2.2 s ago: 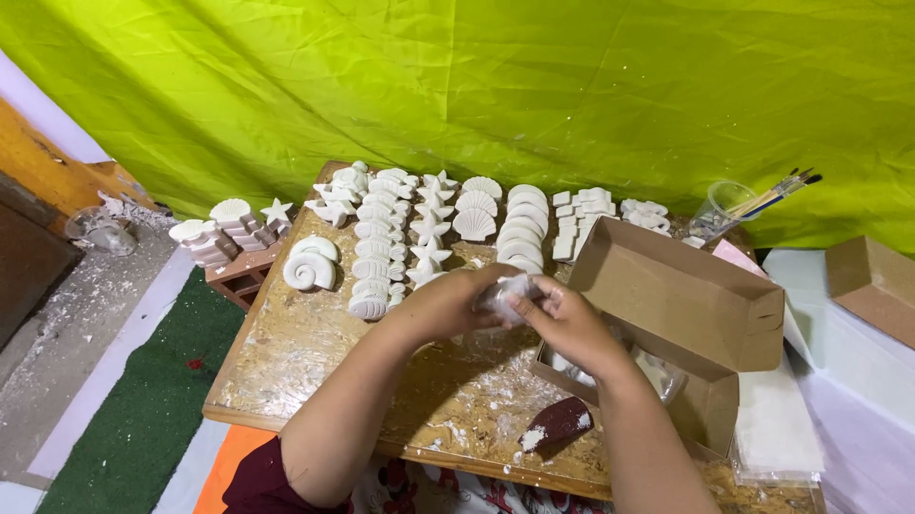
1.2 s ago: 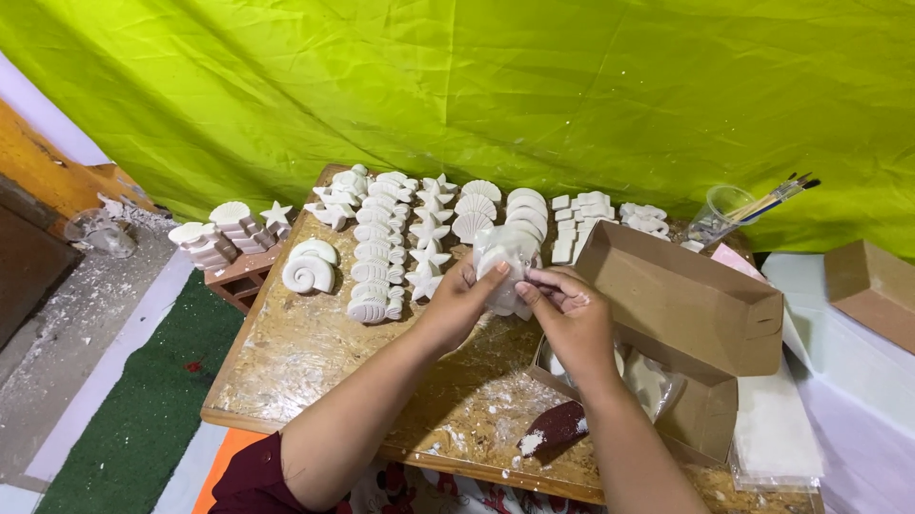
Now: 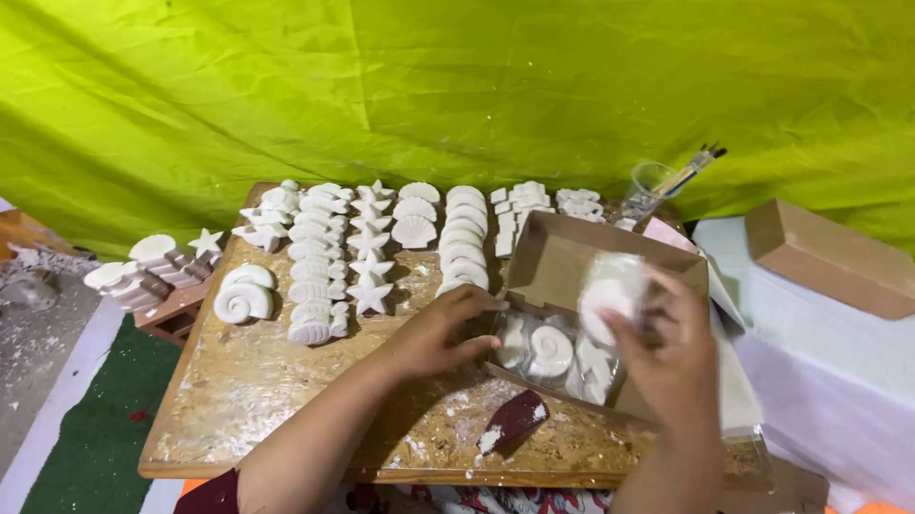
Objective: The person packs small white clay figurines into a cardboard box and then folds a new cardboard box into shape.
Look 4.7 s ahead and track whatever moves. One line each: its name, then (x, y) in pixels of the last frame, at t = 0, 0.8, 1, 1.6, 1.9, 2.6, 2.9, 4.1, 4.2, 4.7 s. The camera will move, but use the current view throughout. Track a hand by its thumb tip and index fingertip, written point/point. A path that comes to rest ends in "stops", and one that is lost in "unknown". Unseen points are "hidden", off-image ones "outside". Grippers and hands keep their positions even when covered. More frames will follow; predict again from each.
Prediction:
white shell figurine in clear bag: (610, 300) (634, 368) (635, 373) stops
brown cardboard box: (586, 321) (586, 321) (586, 321) (586, 321) (601, 318) (603, 318) (603, 323) (606, 337) (608, 338) (595, 337)
left hand: (493, 346)/(505, 309) (494, 356)/(508, 336) (497, 355)/(508, 334) (500, 356)/(510, 308) (506, 327)/(503, 268) (522, 271)/(510, 236) (513, 287)/(496, 233) (518, 298)/(522, 257) (528, 299)/(525, 249) (517, 294)/(508, 262)
right hand: (600, 319)/(645, 275) (638, 361)/(654, 371) (642, 361)/(651, 368) (648, 371)/(654, 374) (657, 352)/(676, 349) (714, 332)/(718, 330) (701, 347)/(713, 340) (703, 368)/(713, 373) (704, 363)/(703, 380) (736, 322)/(722, 325)

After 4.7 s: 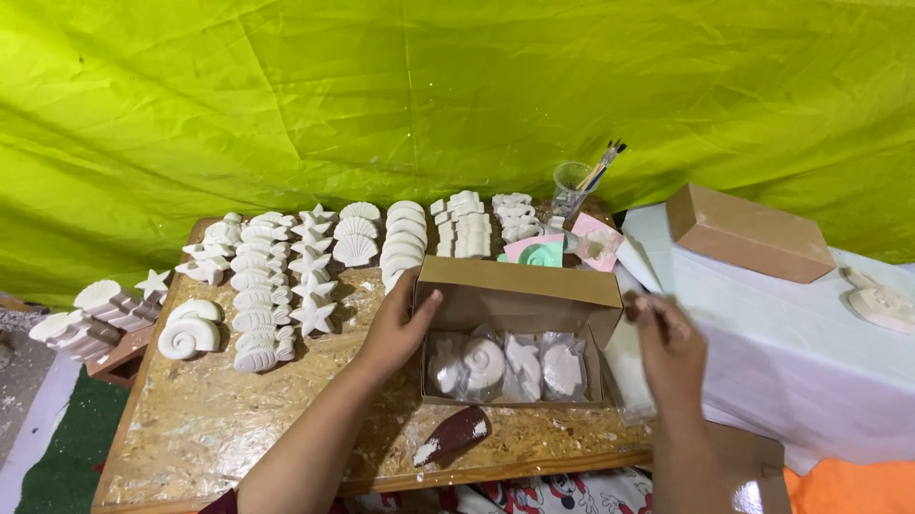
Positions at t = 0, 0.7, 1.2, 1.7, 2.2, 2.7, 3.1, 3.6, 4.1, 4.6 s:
dark blue paintbrush: hidden (604, 175) (599, 179) (599, 177) (612, 158) (560, 352) (523, 379) (519, 384) (513, 391) (513, 391)
left hand: (438, 301)/(432, 272) (409, 312)/(428, 281) (419, 307)/(427, 275) (424, 307)/(431, 272) (426, 299)/(430, 270) (414, 286)/(419, 272) (417, 289)/(421, 273) (426, 297)/(424, 274) (429, 302)/(439, 272) (420, 304)/(435, 281)
right hand: (636, 304)/(629, 307) (621, 161)/(625, 159) (607, 161)/(614, 149) (602, 165)/(617, 169) (627, 144)/(631, 146) (561, 360)/(549, 351) (500, 398)/(471, 377) (502, 402)/(475, 387) (588, 188)/(577, 183) (567, 189)/(579, 190)

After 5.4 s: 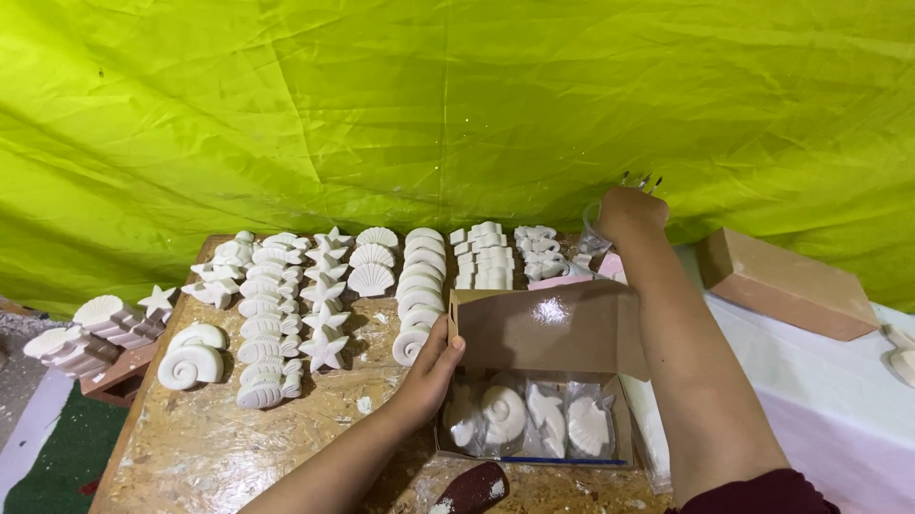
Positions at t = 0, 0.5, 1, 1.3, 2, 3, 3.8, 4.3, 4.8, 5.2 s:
brown cardboard box: (540, 376) (544, 375) (541, 376) (541, 375) (542, 379) (544, 391) (537, 426) (538, 428) (532, 421) (533, 420)
small paint tube: hidden (615, 200) (595, 386) (569, 431) (531, 447) hidden hidden hidden hidden hidden
left hand: (460, 335)/(466, 308) (458, 335)/(463, 306) (445, 336)/(444, 313) (442, 337)/(442, 314) (437, 363)/(469, 320) (430, 387)/(450, 319) (426, 450)/(441, 425) (437, 478)/(462, 433) (461, 465)/(482, 429) (463, 467)/(487, 441)
right hand: (608, 228)/(615, 233) (602, 198)/(614, 204) (588, 396)/(586, 374) (549, 438)/(548, 415) (520, 460)/(518, 443) (631, 381)/(648, 344) (623, 479)/(640, 432) (616, 485)/(628, 444) (591, 475)/(585, 449) (584, 473)/(580, 451)

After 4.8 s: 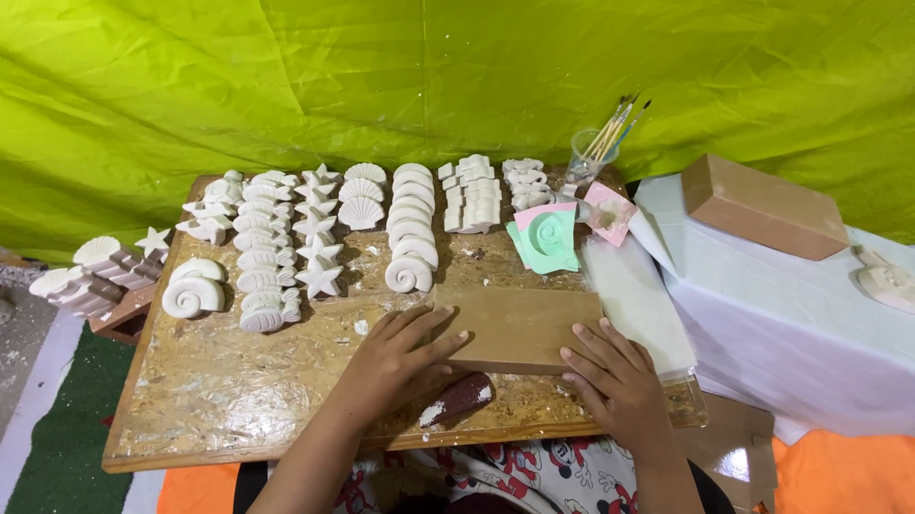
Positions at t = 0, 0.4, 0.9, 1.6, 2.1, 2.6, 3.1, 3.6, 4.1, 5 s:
brown cardboard box: (515, 328) (515, 328) (514, 328) (522, 328) (601, 307) (839, 356) (848, 348) (904, 348) outside (777, 201)
brown cardboard box: (763, 206) (763, 206) (763, 206) (763, 206) (763, 206) (763, 206) (768, 214) (762, 197) (658, 212) (501, 352)
left hand: (450, 368)/(468, 333) (452, 370)/(473, 344) (452, 379)/(460, 318) (450, 372)/(443, 318) (511, 332)/(502, 283) (756, 166)/(713, 188) (751, 185)/(711, 167) (766, 167)/(686, 149) (644, 193)/(604, 155) (431, 343)/(423, 291)
right hand: (568, 375)/(563, 351) (562, 373)/(558, 352) (563, 375)/(558, 348) (591, 353)/(632, 311) (699, 348)/(688, 318) outside outside outside outside (860, 210)/(862, 218)

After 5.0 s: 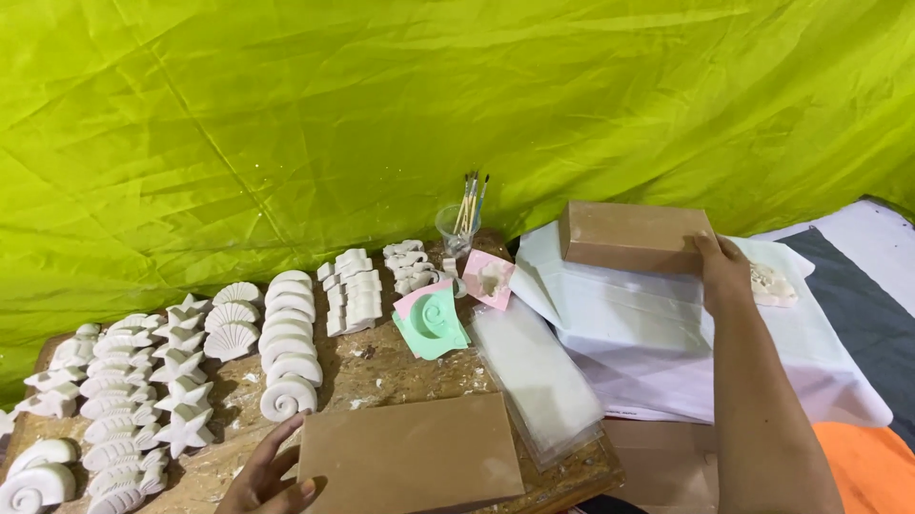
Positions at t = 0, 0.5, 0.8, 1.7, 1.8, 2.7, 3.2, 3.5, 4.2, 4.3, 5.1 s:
brown cardboard box: (636, 237) (630, 242) (630, 243) (621, 255) stops
brown cardboard box: (410, 457) (415, 457) (417, 455) (390, 472) (387, 471) (377, 474) (384, 476) (393, 470) (396, 453) (396, 444) (391, 430)
teal paintbrush: (480, 204) (480, 204) (480, 204) (484, 208) (484, 205) (509, 422) (504, 452) (506, 472) (548, 472) (543, 480) hidden
left hand: (313, 481)/(305, 418) (327, 468)/(328, 406) (333, 483)/(328, 407) outside/(310, 447) outside/(308, 441) outside/(294, 434) outside/(287, 433) outside/(301, 443) (269, 482)/(272, 422) (266, 471)/(273, 422) (279, 456)/(287, 417)
right hand: (701, 233)/(710, 237) (695, 236)/(704, 242) (696, 245)/(710, 239) (479, 213)/(484, 208) (473, 209)/(484, 207) (494, 434)/(490, 439) (491, 461)/(486, 456) (499, 468)/(485, 473) (550, 477)/(529, 468) (543, 487)/(523, 473) (398, 509)/(368, 500)

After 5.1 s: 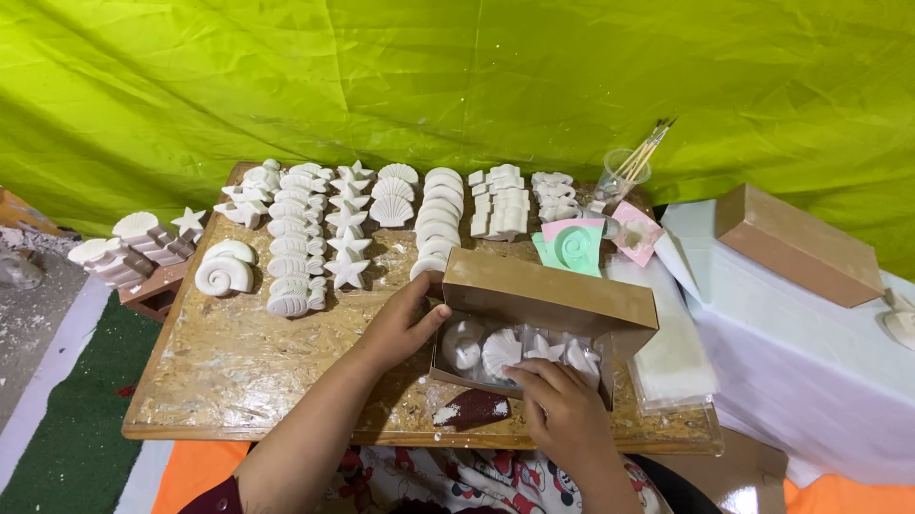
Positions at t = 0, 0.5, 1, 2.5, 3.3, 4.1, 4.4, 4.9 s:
small paint tube with blue band: hidden hidden hidden (637, 146) (507, 361) (489, 378) stops
right hand: (532, 387)/(508, 370) (629, 356)/(622, 351) (623, 164)/(639, 170) (623, 167)/(653, 155) (499, 370)/(498, 351) (483, 382)/(483, 379) (574, 365)/(568, 357) (638, 344)/(663, 306)

